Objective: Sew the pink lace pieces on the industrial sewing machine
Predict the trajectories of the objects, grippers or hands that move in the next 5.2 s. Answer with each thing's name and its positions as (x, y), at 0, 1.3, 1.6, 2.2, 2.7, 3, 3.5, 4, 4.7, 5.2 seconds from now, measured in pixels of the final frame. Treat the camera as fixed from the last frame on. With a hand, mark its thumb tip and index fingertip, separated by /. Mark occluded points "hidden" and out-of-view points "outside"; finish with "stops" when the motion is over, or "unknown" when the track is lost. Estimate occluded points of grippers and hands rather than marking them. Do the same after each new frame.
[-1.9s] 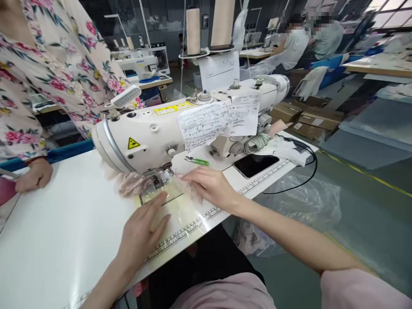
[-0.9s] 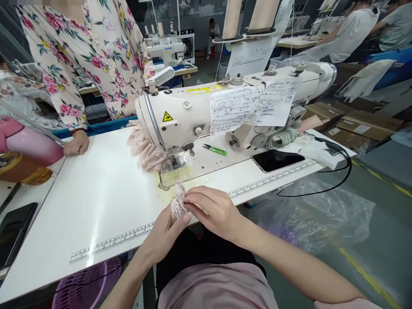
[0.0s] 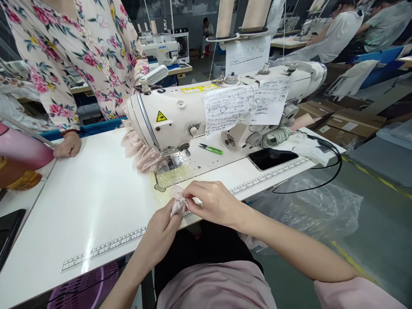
stack of pink lace pieces: (179, 203) (171, 204) (167, 218) (163, 231) (145, 219) (136, 213) (123, 204) (114, 213) (107, 210) (91, 207)
thin pale elastic loop: hidden (182, 198) (193, 197) (220, 160) (261, 145) (268, 134) hidden hidden hidden hidden
left hand: (178, 211)/(177, 218) (174, 205)/(167, 217) (167, 221)/(160, 230) (162, 233)/(156, 245) unknown
right hand: (191, 196)/(188, 200) (185, 197)/(185, 199) (199, 192)/(199, 191) (219, 152)/(220, 156) (266, 140)/(264, 141) (279, 128)/(280, 129) (185, 186)/(180, 184) (135, 215)/(141, 216) (154, 185)/(155, 198) (155, 189)/(142, 193)

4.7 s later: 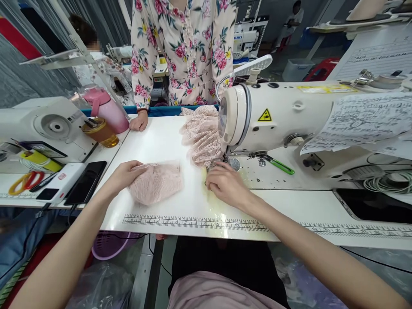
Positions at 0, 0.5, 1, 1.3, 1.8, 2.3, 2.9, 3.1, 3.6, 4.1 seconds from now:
stack of pink lace pieces: (156, 183) (148, 176) (143, 176) stops
single pink lace piece: hidden hidden hidden (162, 174) (173, 196) (195, 244) (226, 195) stops
left hand: (151, 166)/(147, 171) (174, 181)/(169, 180) (166, 177)/(164, 177) (170, 176)/(166, 177) unknown
right hand: (213, 180)/(210, 192) (212, 184)/(198, 182) (187, 177)/(174, 176) (182, 175)/(169, 176) (181, 176)/(171, 179) (214, 212)/(200, 174) (249, 174)/(234, 169) (246, 170)/(232, 166) (246, 173)/(232, 164) (245, 173)/(232, 167)

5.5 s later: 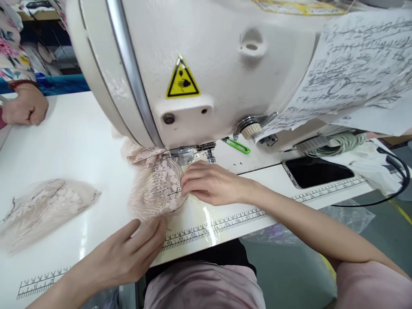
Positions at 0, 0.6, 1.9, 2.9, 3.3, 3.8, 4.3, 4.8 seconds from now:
single pink lace piece: (158, 189) (164, 174) (174, 181) (173, 179) (171, 179) (173, 179) (178, 178) (180, 175)
left hand: (154, 241)/(166, 232) (170, 196)/(176, 194) (177, 190)/(178, 166) (168, 183)/(173, 178) (165, 178)/(170, 172) (166, 176)/(171, 168) (169, 179)/(174, 163) (170, 178)/(176, 163)
right hand: (194, 188)/(185, 196) (189, 189)/(192, 194) (186, 182)/(181, 186) (182, 179)/(179, 184) (181, 175)/(180, 182) (184, 169)/(180, 174) (189, 164)/(181, 168) (191, 162)/(179, 162)

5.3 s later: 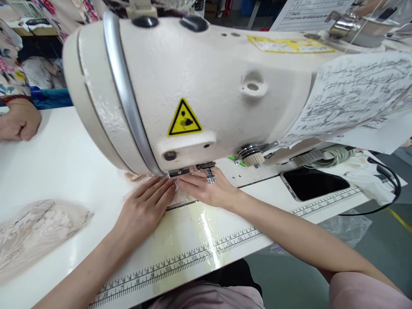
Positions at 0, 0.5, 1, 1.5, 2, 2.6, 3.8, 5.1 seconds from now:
single pink lace piece: (178, 194) (167, 192) (170, 189) (172, 192) (176, 193) (178, 192) (162, 186) (173, 188)
left hand: (167, 197)/(178, 187) (163, 195)/(173, 186) (165, 196)/(171, 183) (169, 195)/(172, 181) (170, 194)/(174, 179) (170, 194)/(177, 182) (158, 194)/(167, 189) (167, 194)/(174, 180)
right hand: (191, 179)/(180, 181) (180, 189)/(176, 191) (180, 190)/(177, 193) (183, 185)/(179, 188) (187, 180)/(181, 183) (195, 176)/(181, 175) (177, 190)/(171, 191) (186, 181)/(177, 187)

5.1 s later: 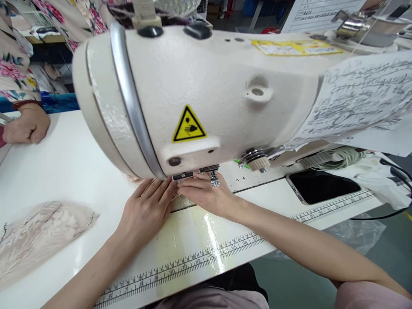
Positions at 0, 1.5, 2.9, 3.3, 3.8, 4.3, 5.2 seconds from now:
single pink lace piece: (176, 191) (180, 188) (173, 187) (174, 186) (173, 182) (153, 168) (147, 224)
bunch of sewn pink lace pieces: (134, 179) (134, 179) (134, 179) (134, 179) (134, 179) (134, 179) (71, 191)
left hand: (170, 196)/(177, 182) (170, 196)/(178, 184) (170, 194)/(174, 180) (171, 193)/(174, 178) (170, 194)/(173, 177) (146, 159)/(150, 160) (116, 267)/(116, 265)
right hand: (189, 184)/(180, 189) (186, 188)/(181, 184) (181, 193)/(177, 179) (181, 192)/(177, 177) (182, 189)/(179, 175) (238, 174)/(226, 165) unknown

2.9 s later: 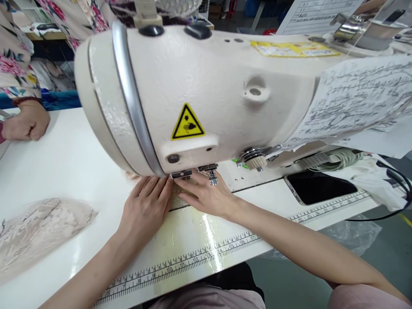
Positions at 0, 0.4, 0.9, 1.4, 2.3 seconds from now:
single pink lace piece: (173, 185) (173, 185) (172, 181) (153, 166) (146, 222)
bunch of sewn pink lace pieces: (131, 176) (131, 176) (131, 176) (131, 176) (75, 184)
left hand: (169, 192)/(173, 179) (170, 191)/(173, 177) (169, 192)/(173, 176) (146, 158)/(150, 159) (114, 264)/(115, 262)
right hand: (180, 192)/(176, 177) (180, 191)/(176, 176) (181, 187)/(178, 174) (236, 174)/(225, 164) unknown

